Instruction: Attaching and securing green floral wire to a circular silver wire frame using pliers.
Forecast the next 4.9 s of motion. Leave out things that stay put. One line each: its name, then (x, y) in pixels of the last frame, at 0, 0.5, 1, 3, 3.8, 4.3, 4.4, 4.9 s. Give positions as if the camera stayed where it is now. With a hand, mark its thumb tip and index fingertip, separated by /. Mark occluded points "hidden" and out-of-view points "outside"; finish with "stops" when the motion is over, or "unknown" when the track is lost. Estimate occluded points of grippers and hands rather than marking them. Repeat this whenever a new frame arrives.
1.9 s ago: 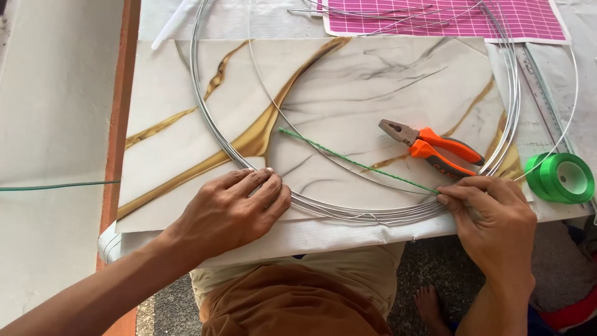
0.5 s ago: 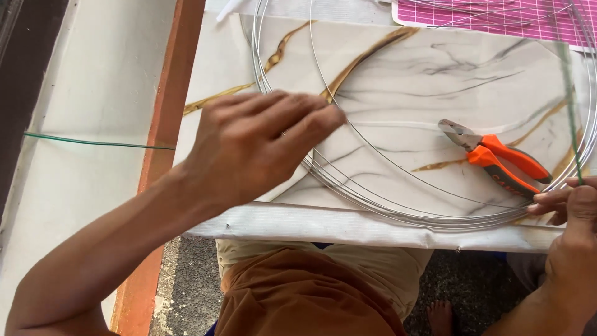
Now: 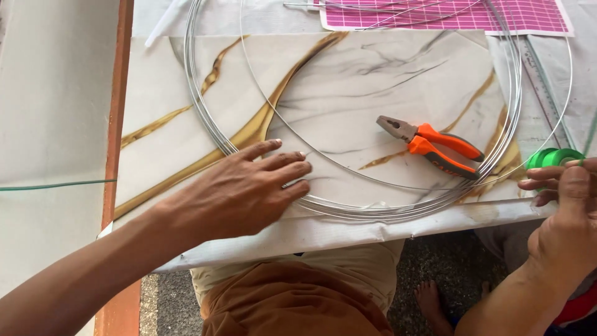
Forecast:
green wrapped floral wire: (590, 135) (384, 122) (386, 123) (412, 78) (261, 69) (224, 84) (223, 82) (270, 73)
large silver wire coil: (359, 214) (358, 196) (370, 183) (365, 205) (306, 193) (310, 193) (306, 190) (327, 187)
left hand: (291, 200)/(309, 187) (321, 212)/(324, 160) (321, 202)/(307, 173) outside (174, 33)/(193, 33) (168, 35)/(185, 33) (165, 28)/(183, 28) (210, 16)/(206, 14)
right hand: (578, 168)/(569, 169) (473, 153)/(473, 154) (474, 150)/(475, 151) (505, 148)/(505, 147) (342, 146)/(339, 153) (316, 166)/(317, 177) (305, 166)/(310, 173) (364, 147)/(367, 132)

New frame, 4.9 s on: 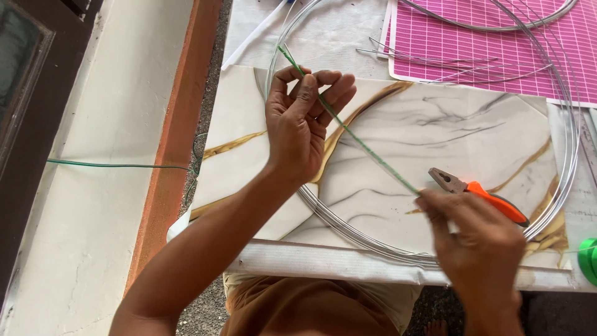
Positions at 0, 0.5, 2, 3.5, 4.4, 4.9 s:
green wrapped floral wire: (350, 131) (354, 124) (357, 147) (350, 147) stops
left hand: (310, 80)/(307, 78) (320, 94)/(288, 88) (383, 151)/(349, 153) (406, 163)/(395, 165) (415, 159)/(400, 172) (417, 159)/(402, 173)
right hand: (419, 205)/(425, 193) (452, 186)/(452, 179) (450, 177)/(449, 178) (438, 186)/(440, 179) (438, 190)/(454, 147) (477, 238)/(499, 194)

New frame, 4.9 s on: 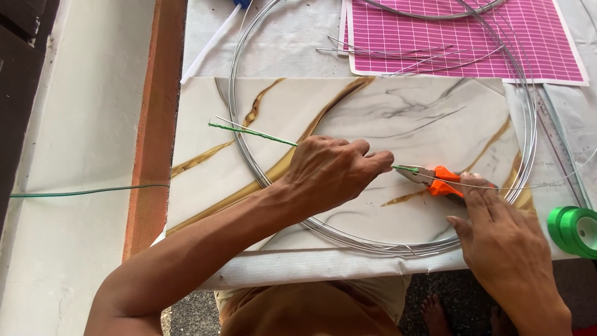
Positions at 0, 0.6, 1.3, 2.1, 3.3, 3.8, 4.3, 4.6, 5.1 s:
green wrapped floral wire: (313, 147) (311, 145) (313, 146) (319, 156) (320, 162) (319, 164) (320, 167) (319, 167) (309, 155)
orange-handled pliers: (445, 182) (447, 190) (480, 223) (433, 214) (441, 215) (443, 215) (443, 213) stops
large silver wire coil: (382, 250) (376, 249) (369, 244) (371, 236) (374, 238) (373, 239) (374, 239) stops
short silver wire piece: hidden hidden hidden hidden hidden hidden hidden (320, 162) (311, 152)
left hand: (380, 151)/(368, 167) (388, 153)/(369, 160) (382, 144)/(374, 159) (385, 154)/(385, 168) (375, 159)/(380, 178) (373, 161)/(379, 177) (373, 165)/(380, 180) (387, 163)/(383, 175) (370, 155)/(371, 169)
right hand: (450, 220)/(465, 176) (453, 211)/(453, 172) (459, 254)/(436, 235) (419, 246)/(402, 227) (423, 233)/(414, 236) (421, 227)/(424, 238) (422, 223)/(430, 243) (422, 218)/(435, 237) (443, 241)/(402, 238)

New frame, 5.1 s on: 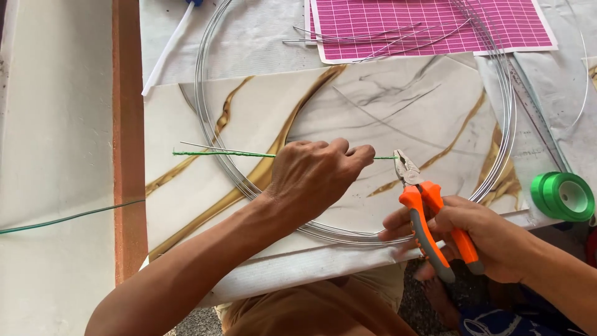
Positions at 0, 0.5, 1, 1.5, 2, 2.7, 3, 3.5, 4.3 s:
green wrapped floral wire: (285, 156) (277, 149) (294, 146) (268, 141) (283, 144) (297, 135) (321, 126) (292, 113) (287, 116)
orange-handled pliers: (423, 201) (409, 193) (420, 179) stops
large silver wire coil: (354, 238) (354, 238) (354, 238) (354, 238) (354, 238) (354, 238) (354, 238) (354, 238) (370, 243)
short silver wire piece: (283, 154) (273, 146) (294, 145) (410, 60) (424, 44) (418, 49) stops
left hand: (347, 148)/(350, 163) (340, 141)/(337, 147) (354, 148)/(342, 149) (317, 118)/(307, 121) (338, 136)/(325, 141) (351, 149)/(353, 149) (281, 102)/(289, 94) (241, 57)/(240, 50) (250, 67)/(261, 59)
right hand: (429, 227)/(389, 228) (408, 207)/(423, 204) (382, 167)/(379, 145) (443, 45)/(443, 42) (453, 32)/(456, 11) (377, 166)/(376, 159) (363, 172)/(366, 166) (326, 165)/(346, 171) (317, 165)/(337, 170)

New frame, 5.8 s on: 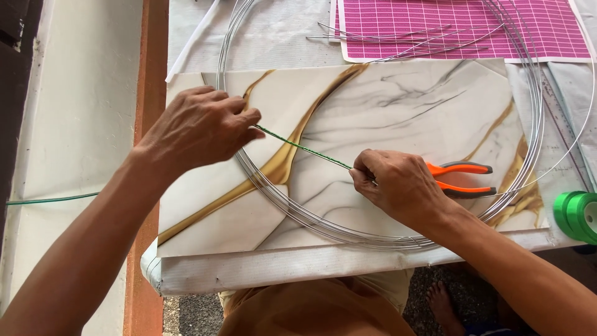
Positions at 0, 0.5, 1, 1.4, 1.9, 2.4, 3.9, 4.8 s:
green wrapped floral wire: (298, 146) (287, 133) (286, 140) (287, 142) (286, 139) (292, 145) (298, 156) (335, 152)
orange-handled pliers: (436, 178) (436, 178) (436, 178) (436, 178) (436, 178) (436, 178) (506, 165) (476, 227)
large silver wire coil: (381, 242) (380, 242) (377, 241) (377, 242) (376, 242) (373, 242) (366, 243) (362, 237)
left hand: (260, 132)/(246, 124) (321, 155)/(307, 145) (317, 151)/(303, 148) (319, 157)/(308, 149) (350, 164)/(341, 162) (360, 167)/(353, 164) (354, 158)/(352, 169) (373, 148)/(387, 167)
right hand: (359, 174)/(362, 174) (360, 171)/(363, 173) (363, 174)/(362, 172) (368, 171)/(366, 173) (371, 173)/(371, 171) (378, 175)/(380, 172) (502, 181)/(485, 164) (471, 253)/(447, 226)

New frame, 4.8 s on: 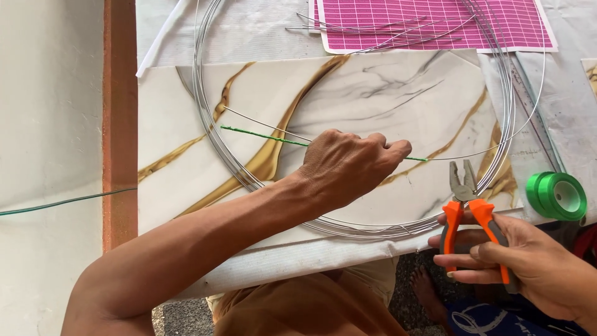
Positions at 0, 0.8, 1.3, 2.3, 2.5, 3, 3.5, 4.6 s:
green wrapped floral wire: (323, 147) (331, 155) (332, 157) stops
orange-handled pliers: (468, 214) (451, 205) stops
left hand: (361, 141)/(375, 160) (372, 148)/(384, 168) (377, 151)/(387, 168) (371, 160)/(390, 173) (371, 162)/(392, 174) (384, 159)/(394, 178) (376, 158)/(390, 178) (373, 161)/(393, 172)
right hand: (458, 239)/(434, 214) (442, 223)/(424, 220) (437, 218)/(429, 223) (446, 227)/(419, 203) (448, 227)/(422, 204) (448, 224)/(419, 223) (447, 222)/(419, 229) (431, 216)/(425, 218)

